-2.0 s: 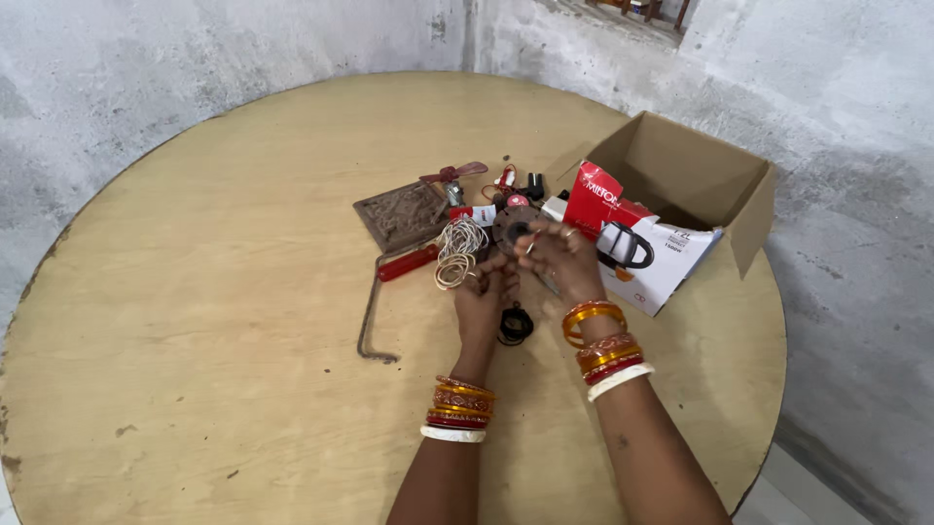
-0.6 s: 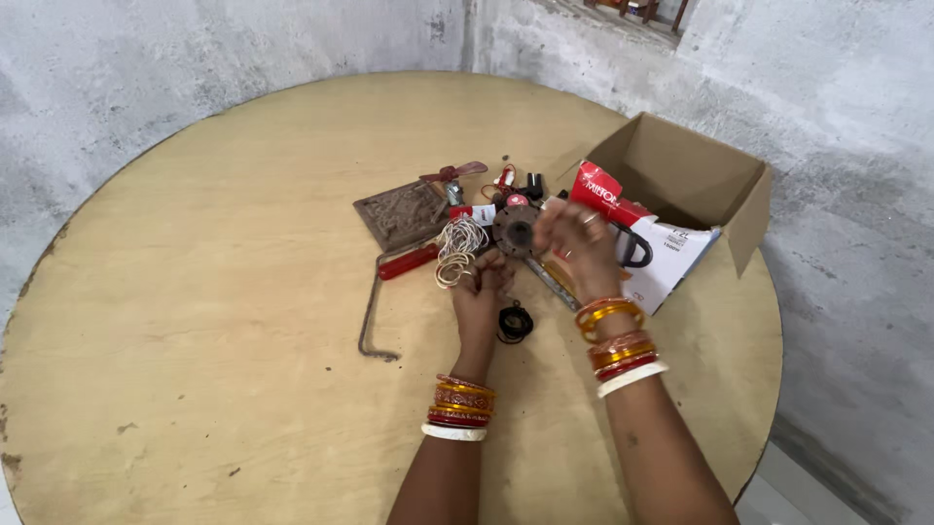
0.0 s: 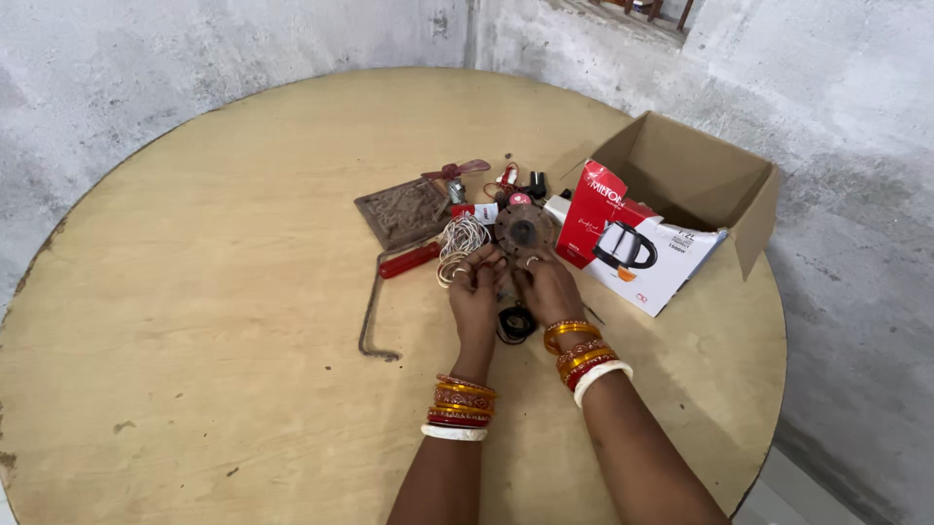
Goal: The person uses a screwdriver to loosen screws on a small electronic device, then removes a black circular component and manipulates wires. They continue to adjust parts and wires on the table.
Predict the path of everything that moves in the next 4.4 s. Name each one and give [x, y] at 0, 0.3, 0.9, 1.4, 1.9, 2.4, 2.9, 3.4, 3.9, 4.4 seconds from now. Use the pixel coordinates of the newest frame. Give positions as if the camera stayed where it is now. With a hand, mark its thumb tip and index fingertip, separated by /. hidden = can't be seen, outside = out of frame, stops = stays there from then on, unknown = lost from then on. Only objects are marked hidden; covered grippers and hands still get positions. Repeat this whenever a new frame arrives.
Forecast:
left hand: [485, 264]/[491, 249] [489, 264]/[494, 250] [493, 269]/[500, 256] [495, 269]/[501, 253] [495, 268]/[501, 253] [495, 270]/[502, 254] [507, 271]/[503, 260] [507, 269]/[505, 262] [517, 278]/[519, 269] [513, 273]/[514, 267]
right hand: [517, 273]/[515, 264] [515, 276]/[513, 268] [541, 255]/[534, 250] [520, 276]/[520, 268] [523, 274]/[525, 262] [527, 271]/[536, 270] [519, 266]/[513, 267] [527, 258]/[519, 250] [664, 168]/[655, 152] [584, 214]/[578, 206]

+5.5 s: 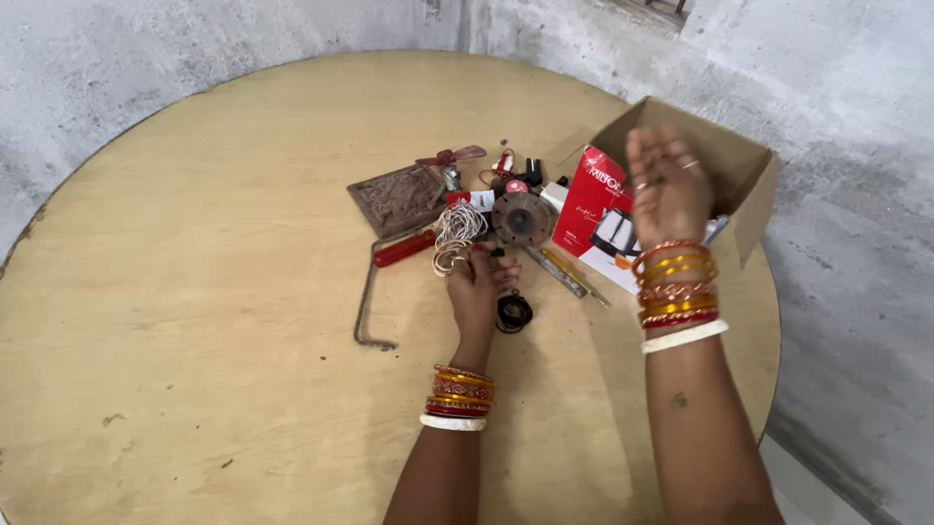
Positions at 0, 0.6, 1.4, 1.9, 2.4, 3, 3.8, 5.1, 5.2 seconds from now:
black circular coiled component: [512, 312] [512, 312] [523, 277] [497, 266] [496, 266] [507, 274] [498, 272] [514, 285] [516, 286]
left hand: [479, 251]/[493, 248] [470, 249]/[486, 247] [503, 251]/[504, 245] [479, 253]/[487, 240] [477, 254]/[487, 242] [497, 258]/[507, 251] [486, 254]/[495, 246] [503, 266]/[499, 263] [505, 268]/[502, 261]
right hand: [660, 152]/[663, 136] [589, 185]/[587, 173] [533, 272]/[518, 260] [524, 285]/[519, 280] [514, 297]/[521, 291] [532, 266]/[524, 256] [666, 150]/[667, 159] [527, 278]/[524, 284] [535, 270]/[528, 274]

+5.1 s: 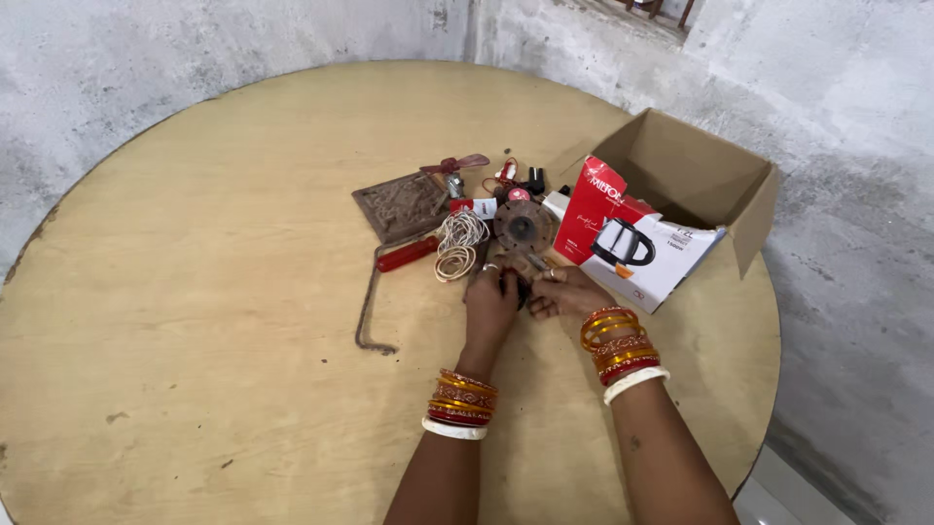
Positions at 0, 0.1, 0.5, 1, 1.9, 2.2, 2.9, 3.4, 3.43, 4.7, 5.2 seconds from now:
black circular coiled component: [520, 290] [522, 291] [525, 307] [513, 311] stops
left hand: [509, 271]/[505, 268] [511, 272]/[509, 266] [512, 267]/[514, 260] [557, 262]/[554, 223] [478, 253]/[484, 236] [474, 255]/[479, 236] [472, 255]/[477, 236] [490, 259]/[500, 242] [491, 259]/[501, 243] [479, 259]/[486, 242] [484, 259]/[489, 246]
right hand: [533, 284]/[530, 289] [541, 276]/[534, 279] [555, 262]/[541, 256] [577, 227]/[569, 218] [650, 174]/[659, 156] [521, 254]/[518, 244] [508, 271]/[513, 268] [533, 250]/[526, 241] [539, 246]/[532, 237] [533, 238]/[526, 236] [519, 293]/[511, 284]

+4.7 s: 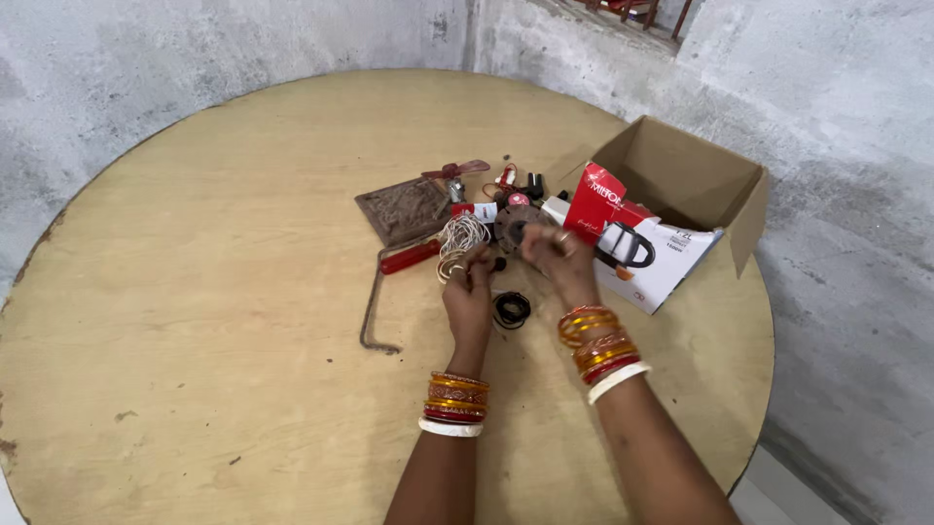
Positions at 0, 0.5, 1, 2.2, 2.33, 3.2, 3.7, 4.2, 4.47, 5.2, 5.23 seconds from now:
black circular coiled component: [509, 309] [509, 309] [509, 309] [509, 309] [509, 309] [528, 271] [519, 263] [506, 264] [510, 272] [523, 284] [523, 285]
left hand: [477, 261]/[484, 246] [481, 262]/[486, 249] [493, 272]/[499, 258] [494, 268]/[499, 252] [495, 268]/[500, 250] [514, 271]/[508, 267] [506, 265]/[508, 252] [483, 258]/[485, 247] [488, 262]/[488, 255] [513, 275]/[508, 270] [513, 276]/[508, 272]
right hand: [529, 241]/[522, 239] [516, 296]/[508, 286] [525, 258]/[519, 254] [544, 236]/[540, 228] [519, 286]/[513, 277] [533, 270]/[528, 251] [529, 270]/[527, 250] [503, 327]/[498, 310] [505, 320]/[507, 306] [601, 215]/[598, 205] [613, 209]/[610, 200]

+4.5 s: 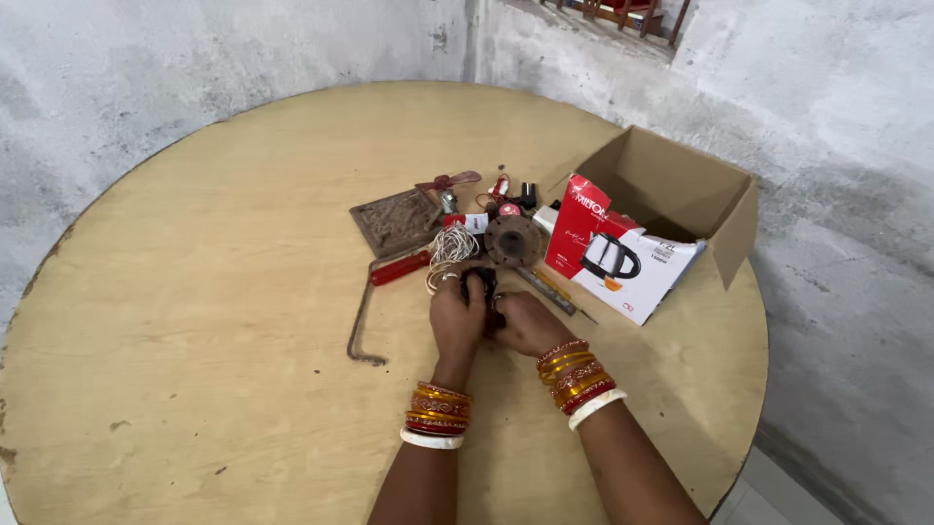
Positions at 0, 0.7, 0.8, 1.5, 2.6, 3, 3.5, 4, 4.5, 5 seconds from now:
black circular coiled component: [480, 286] [499, 297] [499, 297] [503, 304] [492, 301] [499, 305] [502, 313] [496, 302] [479, 284] [480, 277]
left hand: [473, 273]/[474, 266] [499, 286]/[495, 281] [500, 287]/[495, 283] [504, 296]/[500, 296] [494, 292]/[490, 293] [494, 296]/[496, 293] [494, 306]/[500, 297] [492, 294]/[486, 288] [483, 278]/[474, 268] [476, 269]/[478, 272]
right hand: [493, 331]/[495, 316] [584, 226]/[581, 216] [596, 220]/[593, 211] [545, 230]/[537, 221] [511, 251]/[502, 242] [640, 177]/[643, 163] [632, 183]/[642, 170] [506, 265]/[497, 257] [495, 281]/[485, 266] [507, 277]/[499, 266]

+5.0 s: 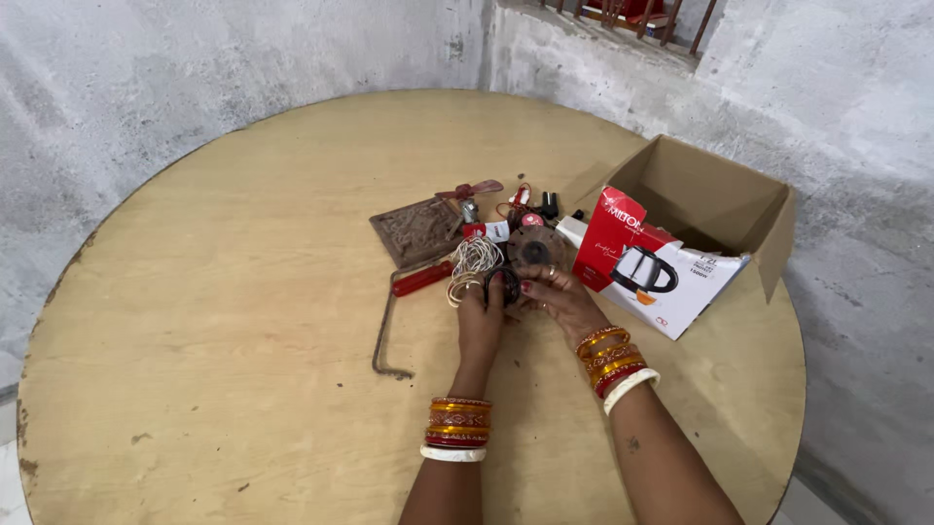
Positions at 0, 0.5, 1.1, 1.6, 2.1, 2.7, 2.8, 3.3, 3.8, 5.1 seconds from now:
black circular coiled component: [502, 286] [507, 280] [504, 278] [511, 284] [494, 286] [515, 284] [526, 286] [526, 288] [516, 285] [460, 285]
left hand: [496, 277]/[498, 281] [513, 278]/[495, 271] [512, 285]/[507, 280] [508, 283]/[501, 282] [496, 277]/[492, 279] [504, 279]/[512, 279] [515, 279]/[524, 281] [526, 290]/[526, 283] [507, 277]/[518, 263] [458, 282]/[457, 266]
right hand: [528, 287]/[520, 275] [540, 270]/[537, 268] [525, 278]/[522, 261] [531, 269]/[521, 267] [513, 286]/[507, 271] [540, 259]/[532, 260] [542, 259]/[531, 262] [554, 253]/[547, 254] [551, 251]/[542, 246] [506, 336]/[509, 320]

